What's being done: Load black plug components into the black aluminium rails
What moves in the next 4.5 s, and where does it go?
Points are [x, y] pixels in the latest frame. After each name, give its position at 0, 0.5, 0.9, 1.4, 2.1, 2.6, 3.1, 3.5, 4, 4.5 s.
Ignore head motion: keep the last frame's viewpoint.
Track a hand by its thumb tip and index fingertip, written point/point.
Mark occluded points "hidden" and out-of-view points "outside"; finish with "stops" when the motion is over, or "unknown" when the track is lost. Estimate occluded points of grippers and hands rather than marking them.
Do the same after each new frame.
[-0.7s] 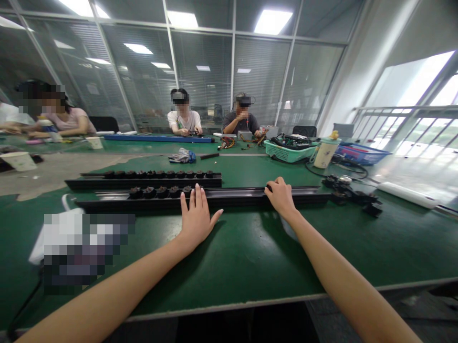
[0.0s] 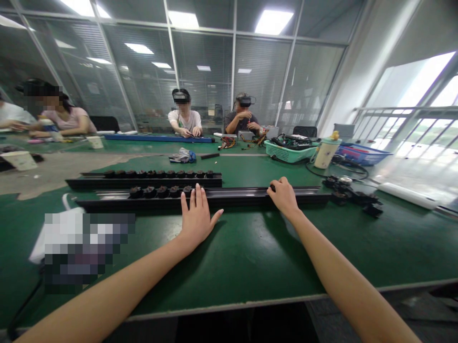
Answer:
black plug component: [273, 188] [275, 188] [276, 188] [279, 187] [281, 187] [283, 187] stops
right hand: [270, 187]/[270, 187] [272, 187]/[271, 187] [275, 187]/[273, 187] [277, 187]/[276, 186] [279, 187]/[278, 186] [282, 186]/[281, 186] stops

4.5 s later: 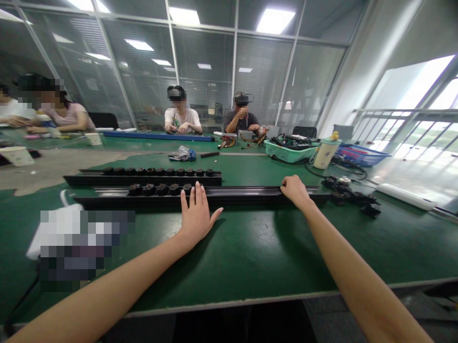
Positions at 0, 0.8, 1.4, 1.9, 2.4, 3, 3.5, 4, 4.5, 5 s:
black plug component: [286, 186] [288, 187] [293, 188] [295, 188] [298, 188] [298, 189] [299, 189] [300, 188] [301, 187] [305, 187]
right hand: [284, 186]/[282, 185] [282, 186]/[280, 186] [289, 185]/[286, 185] [291, 186]/[288, 185] [293, 185]/[290, 185] [293, 185]/[291, 185] [294, 185]/[291, 186] [294, 186]/[292, 186] [296, 185]/[294, 183] [299, 184]/[298, 185]

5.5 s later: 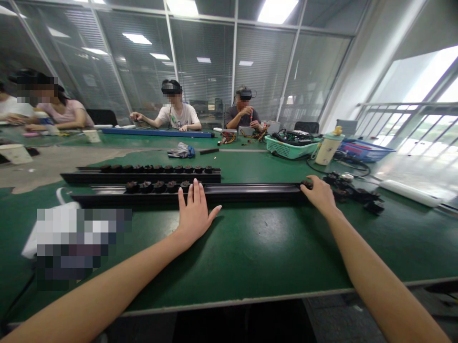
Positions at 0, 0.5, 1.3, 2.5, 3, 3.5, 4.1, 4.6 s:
black plug component: [308, 183] [308, 185] [310, 185] [316, 184] [318, 184] [320, 185] [323, 183] [326, 184]
right hand: [303, 186]/[306, 178] [303, 185]/[305, 182] [306, 185]/[309, 187] [313, 185]/[315, 185] [315, 185]/[317, 185] [316, 185]/[319, 185] [319, 185]/[321, 184] [321, 185]/[323, 184]

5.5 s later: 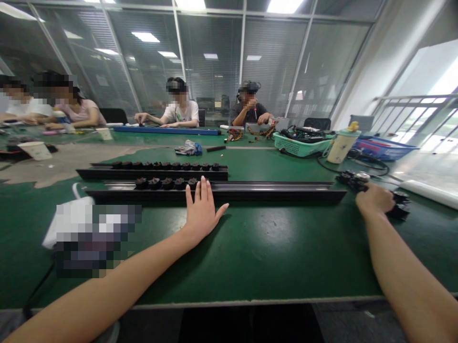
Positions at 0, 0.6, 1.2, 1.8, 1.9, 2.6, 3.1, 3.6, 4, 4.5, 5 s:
black plug component: [365, 191] [377, 197] stops
black plug component: hidden [205, 184] [198, 184] [200, 185] [201, 185] [207, 186] [211, 186] [215, 185] [216, 185] [221, 185] [225, 185]
left hand: [226, 203]/[210, 181] [223, 201]/[201, 181] [216, 206]/[194, 186] [219, 203]/[196, 186] stops
right hand: [363, 190]/[363, 185] [291, 177]/[286, 169] [200, 188]/[194, 188] [204, 187]/[196, 190] [204, 187]/[197, 189] [210, 186]/[200, 186] [213, 187]/[205, 185] [217, 186]/[209, 184] [218, 187]/[210, 185] [222, 188]/[215, 184] [227, 188]/[219, 184]

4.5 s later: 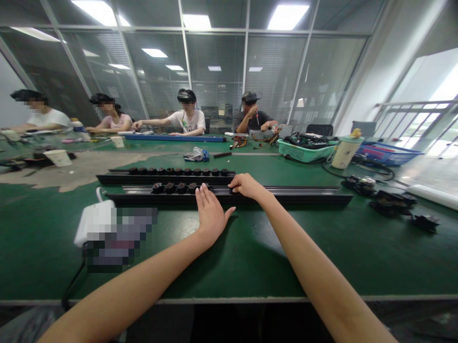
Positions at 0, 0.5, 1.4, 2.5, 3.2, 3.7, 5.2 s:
black plug component: [233, 189] [237, 188] [240, 189] [254, 189] [257, 189] [258, 189] [270, 189]
right hand: [233, 191]/[227, 187] [238, 191]/[231, 188] [241, 192]/[234, 191] [255, 191]/[248, 191] [258, 190]/[251, 191] [260, 190]/[253, 191] [273, 190]/[266, 191]

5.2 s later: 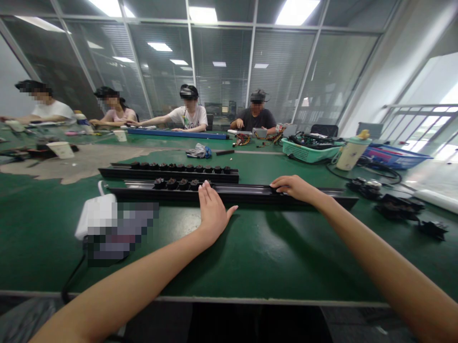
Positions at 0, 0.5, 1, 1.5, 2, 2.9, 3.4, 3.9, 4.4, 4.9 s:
black plug component: [275, 189] [279, 189] [284, 189] [290, 189] [295, 189] [303, 190] [312, 190] [318, 191] [319, 190] [324, 190]
right hand: [277, 190]/[270, 190] [282, 190]/[275, 191] [287, 190]/[279, 190] [293, 190]/[285, 191] [298, 191]/[290, 190] [307, 191]/[299, 190] [314, 192]/[309, 191] [320, 192]/[313, 191] [317, 191]/[313, 191] [324, 192]/[319, 191]

